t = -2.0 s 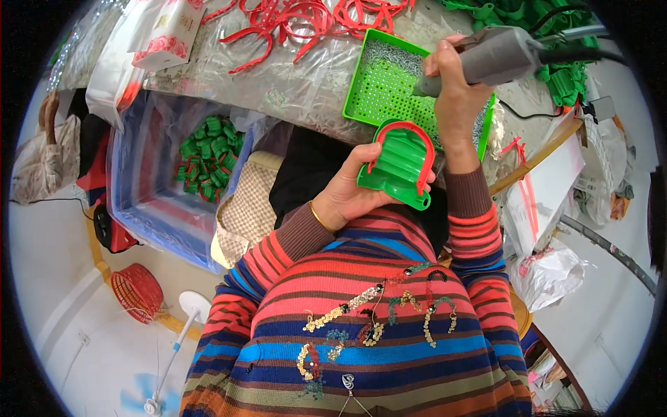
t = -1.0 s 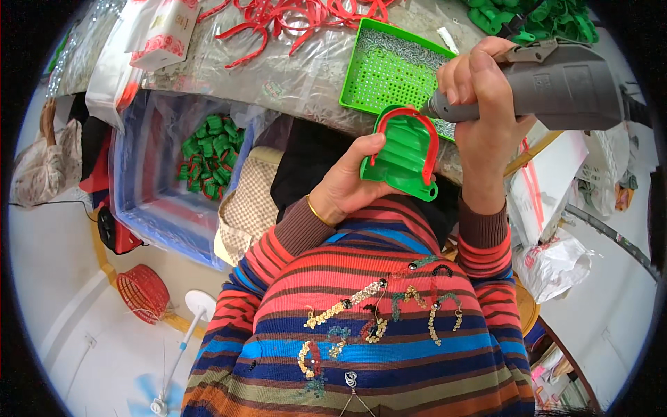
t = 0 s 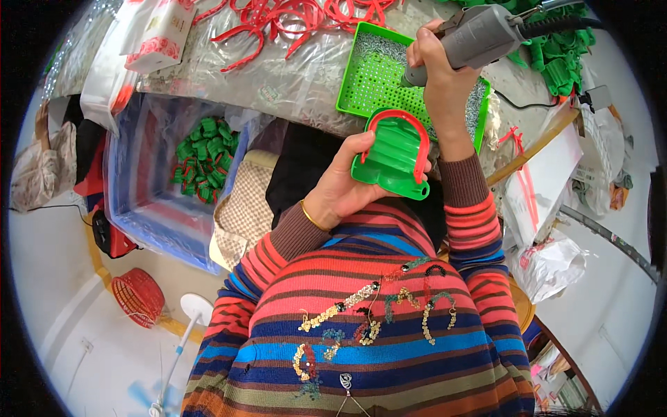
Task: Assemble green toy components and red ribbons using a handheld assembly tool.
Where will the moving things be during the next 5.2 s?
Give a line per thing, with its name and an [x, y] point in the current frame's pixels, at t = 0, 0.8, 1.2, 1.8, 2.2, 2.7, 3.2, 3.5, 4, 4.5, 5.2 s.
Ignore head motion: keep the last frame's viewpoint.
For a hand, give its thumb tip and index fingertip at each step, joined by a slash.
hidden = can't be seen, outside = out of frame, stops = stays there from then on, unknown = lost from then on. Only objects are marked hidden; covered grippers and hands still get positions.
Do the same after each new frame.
grey electric screwdriver: [471, 42] [545, 136] [546, 171] [537, 170] [529, 169] [514, 185] [584, 134] [508, 61] [485, 53] [527, 74] [466, 111]
green toy shell with red trim: [393, 155] [392, 149] [393, 150] [383, 151] [385, 152] [385, 149] [390, 163] [383, 157] [380, 153] [380, 152] [379, 162]
left hand: [372, 127]/[419, 140] [371, 124]/[416, 133] [370, 130]/[413, 131] [354, 134]/[405, 128] [356, 135]/[402, 128] [358, 132]/[404, 126] [371, 146]/[414, 146] [353, 129]/[407, 135] [350, 125]/[403, 132] [348, 120]/[406, 130] [348, 124]/[390, 121]
right hand: [420, 33]/[425, 30] [525, 93]/[508, 72] [503, 127]/[488, 105] [497, 129]/[478, 103] [488, 129]/[469, 107] [485, 147]/[474, 125] [554, 101]/[535, 72] [450, 43]/[455, 36] [439, 38]/[443, 35] [490, 35]/[481, 26] [377, 86]/[380, 81]

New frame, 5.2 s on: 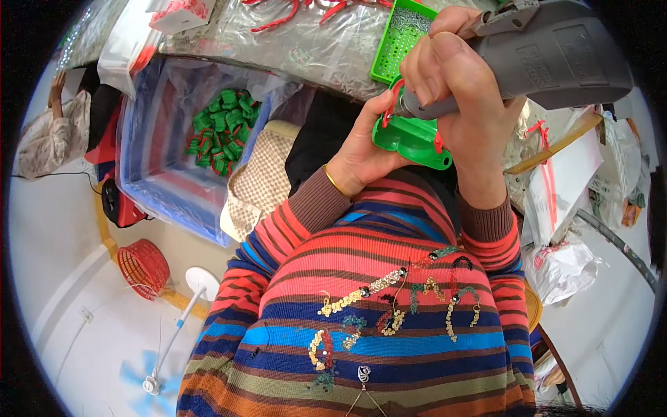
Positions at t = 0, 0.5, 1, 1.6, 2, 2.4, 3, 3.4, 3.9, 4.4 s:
grey electric screwdriver: [521, 65] [524, 93] [571, 85] hidden hidden hidden hidden hidden hidden hidden
green toy shell with red trim: [411, 133] [411, 139] [382, 118] hidden hidden hidden hidden hidden hidden hidden
green plastic toy shell: hidden hidden hidden hidden hidden [538, 30] [538, 117] [420, 80] [290, 108] [329, 79]
red U-shaped plastic strip: outside outside outside outside outside outside outside outside [290, 20] outside
left hand: [382, 90]/[424, 94] [389, 92]/[426, 97] [369, 86]/[389, 75] [249, 70]/[244, 59] [330, 67]/[335, 58] [377, 98]/[382, 90] [468, 105]/[471, 75] [397, 68]/[419, 46] [250, 103]/[297, 83] [286, 68]/[337, 56]
right hand: [428, 38]/[429, 36] [447, 66]/[447, 73] [614, 140]/[574, 59] unknown

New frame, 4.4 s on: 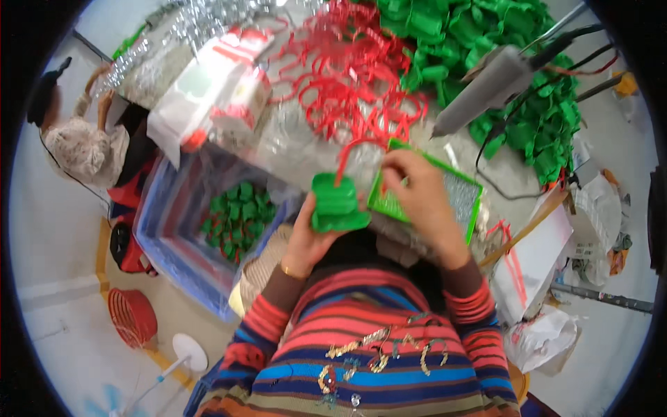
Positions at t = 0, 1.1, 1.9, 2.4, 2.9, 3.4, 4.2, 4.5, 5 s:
grey electric screwdriver: [485, 90] [485, 90] [485, 90] [485, 90] [500, 120] [513, 154] [477, 163] [477, 164] [504, 173]
green plastic toy shell: [338, 204] [424, 210] [427, 217] [410, 222] [405, 230] [406, 239] stops
red U-shaped plastic strip: [365, 142] [438, 187] [430, 189] [416, 189] [412, 199] [415, 209] stops
left hand: [310, 192]/[344, 186] [419, 213]/[419, 178] [428, 232]/[420, 182] [395, 209]/[425, 209] [387, 213]/[424, 218] [392, 221]/[425, 228] [391, 221]/[425, 232] unknown
right hand: [388, 172]/[387, 165] [446, 206]/[445, 201] [440, 209]/[440, 205] [438, 212]/[443, 199] [456, 54]/[473, 44] [475, 138]/[481, 128] [444, 155]/[449, 154] [445, 155]/[450, 155] [474, 156]/[474, 149]

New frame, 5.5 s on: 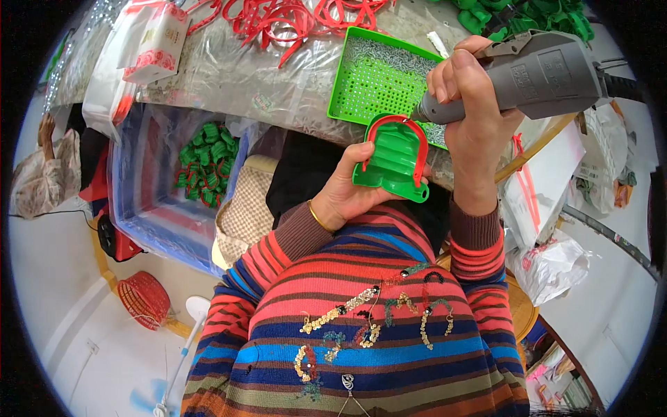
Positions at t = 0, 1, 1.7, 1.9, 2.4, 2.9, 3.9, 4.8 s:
grey electric screwdriver: [516, 79] [507, 56] [480, 48] [482, 47] [479, 49] [555, 111] [534, 139] [501, 57]
green plastic toy shell: [393, 160] [395, 155] [392, 151] [392, 151] [393, 151] [394, 150] [394, 148] [385, 147]
red U-shaped plastic strip: [397, 119] [399, 113] [396, 110] [396, 110] [397, 109] [397, 108] [398, 106] [390, 106]
right hand: [459, 55]/[458, 46] [460, 37]/[464, 28] [436, 35]/[441, 35] [436, 35]/[441, 32] [436, 36]/[440, 31] [511, 85]/[500, 66] [482, 120]/[477, 108] [454, 45]/[458, 36]

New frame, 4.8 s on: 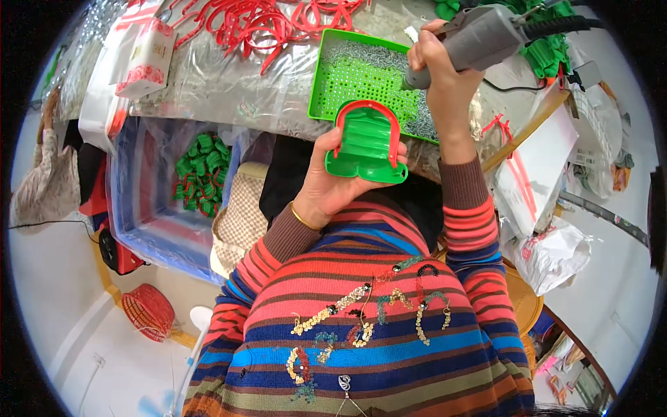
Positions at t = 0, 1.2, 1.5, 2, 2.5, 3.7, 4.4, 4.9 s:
grey electric screwdriver: [474, 44] [504, 53] [475, 64] [450, 61] [453, 79] outside stops
red U-shaped plastic strip: [368, 103] [365, 101] [355, 103] [348, 107] [348, 113] hidden hidden hidden
green plastic toy shell: hidden hidden hidden hidden hidden [506, 13] [502, 25] [520, 80]
left hand: [334, 124]/[389, 128] [331, 117]/[388, 122] [328, 116]/[381, 118] [333, 117]/[379, 116] [336, 118]/[379, 118] [244, 134]/[249, 123] [333, 144]/[341, 135] [323, 136]/[331, 132]
right hand: [424, 36]/[427, 27] [451, 30]/[446, 20] [382, 62]/[363, 42] [341, 70]/[346, 60] [345, 89]/[349, 88] [531, 22]/[527, 17] [495, 40]/[500, 33] [504, 117]/[516, 110]

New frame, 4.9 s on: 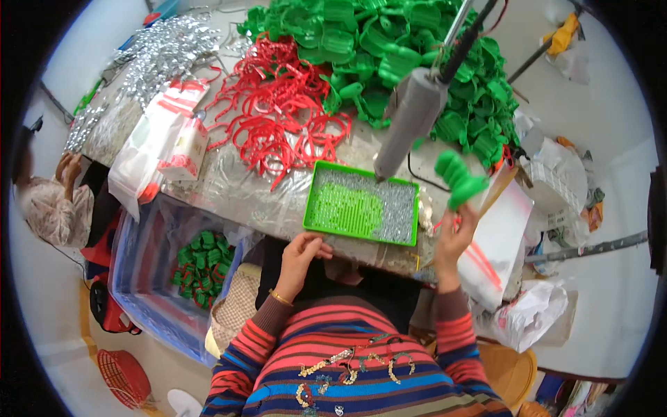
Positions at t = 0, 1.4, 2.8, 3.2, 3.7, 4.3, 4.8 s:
green plastic toy shell: [459, 177] [348, 282] [348, 285] [345, 277] [314, 265] [272, 249] [259, 224]
red U-shaped plastic strip: hidden hidden hidden hidden hidden [284, 154] [298, 120]
left hand: [313, 242]/[320, 240] [287, 331]/[286, 333] [287, 348]/[288, 341] [284, 358]/[283, 352] [244, 296]/[268, 280] [237, 240]/[264, 221] [230, 218]/[256, 207]
right hand: [449, 210]/[458, 202] [373, 281]/[365, 278] [378, 284]/[366, 282] [373, 280]/[365, 275] [339, 287]/[335, 282] [290, 155]/[294, 141] [302, 132]/[308, 126]

